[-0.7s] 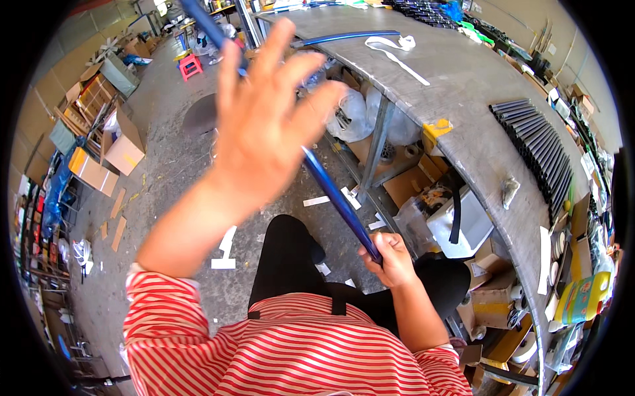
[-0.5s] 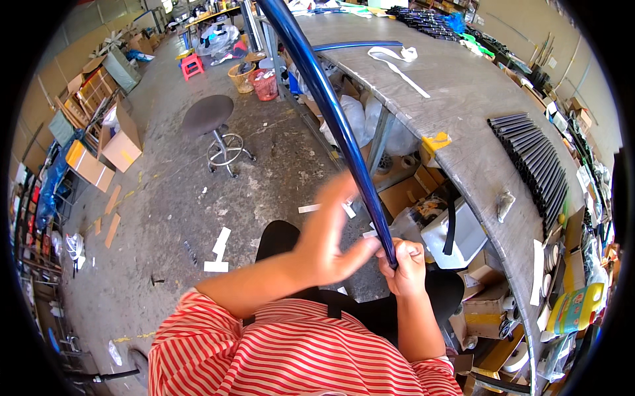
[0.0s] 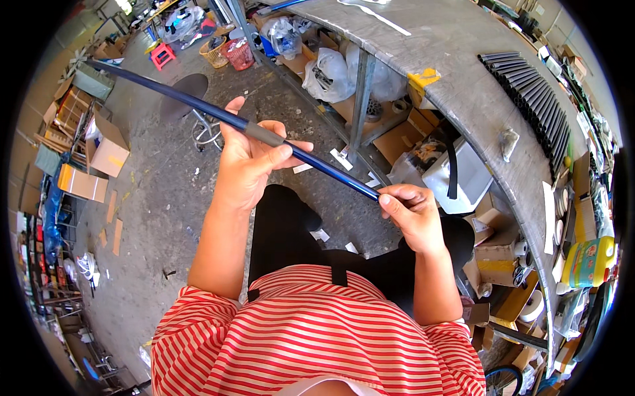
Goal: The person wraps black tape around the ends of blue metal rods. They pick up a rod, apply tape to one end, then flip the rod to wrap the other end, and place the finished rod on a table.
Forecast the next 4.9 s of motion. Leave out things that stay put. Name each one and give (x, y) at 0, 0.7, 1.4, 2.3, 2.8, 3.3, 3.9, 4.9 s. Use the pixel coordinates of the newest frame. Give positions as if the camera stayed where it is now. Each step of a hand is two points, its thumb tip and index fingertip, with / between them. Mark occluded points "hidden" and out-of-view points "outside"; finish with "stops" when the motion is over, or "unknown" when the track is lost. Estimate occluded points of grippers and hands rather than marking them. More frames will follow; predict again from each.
blue rod with grey sleeve: (238, 122) (238, 135) (238, 133) (246, 126) (515, 71) (566, 122) hidden hidden
left hand: (287, 143)/(250, 100) (284, 149)/(237, 109) (285, 148)/(237, 109) (294, 145)/(245, 94) (336, 199)/(330, 153) (266, 196)/(256, 165) (243, 225)/(235, 204) (268, 115)/(258, 109)
right hand: (380, 199)/(376, 197) (378, 202)/(376, 199) (375, 203)/(371, 199) (374, 200)/(365, 198) (504, 148)/(485, 145) (558, 145)/(556, 147) (481, 73)/(482, 65) (369, 35)/(368, 26)

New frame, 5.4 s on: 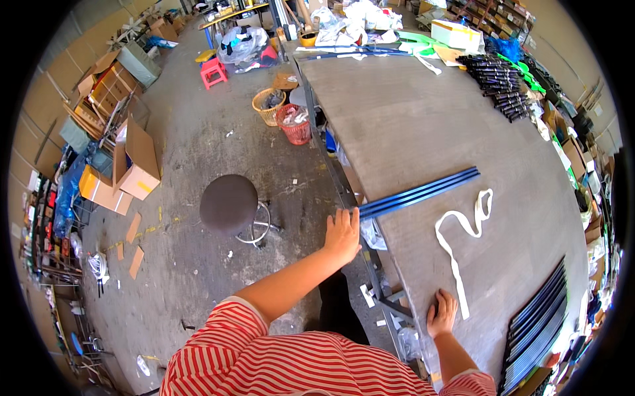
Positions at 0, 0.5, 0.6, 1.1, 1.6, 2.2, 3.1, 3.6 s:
bunch of three blue tubes: (414, 195) (395, 156) (376, 124) (342, 70) stops
bunch of thin blue rods: (359, 51) (359, 51) (359, 51) (359, 51) (359, 51) (343, 57) (347, 51) (346, 67)
left hand: (358, 242)/(355, 209) (328, 183)/(329, 174) (313, 156)/(314, 148) (303, 88)/(301, 80) (302, 64)/(301, 57) (310, 64)/(309, 60) (312, 63)/(309, 66) (298, 87)/(298, 91)
right hand: (433, 307)/(439, 295) (429, 309)/(433, 301) (427, 302)/(431, 296) (385, 259)/(390, 259) (350, 247)/(355, 252) (341, 255)/(344, 262) (321, 270)/(322, 278) (305, 280)/(305, 287)

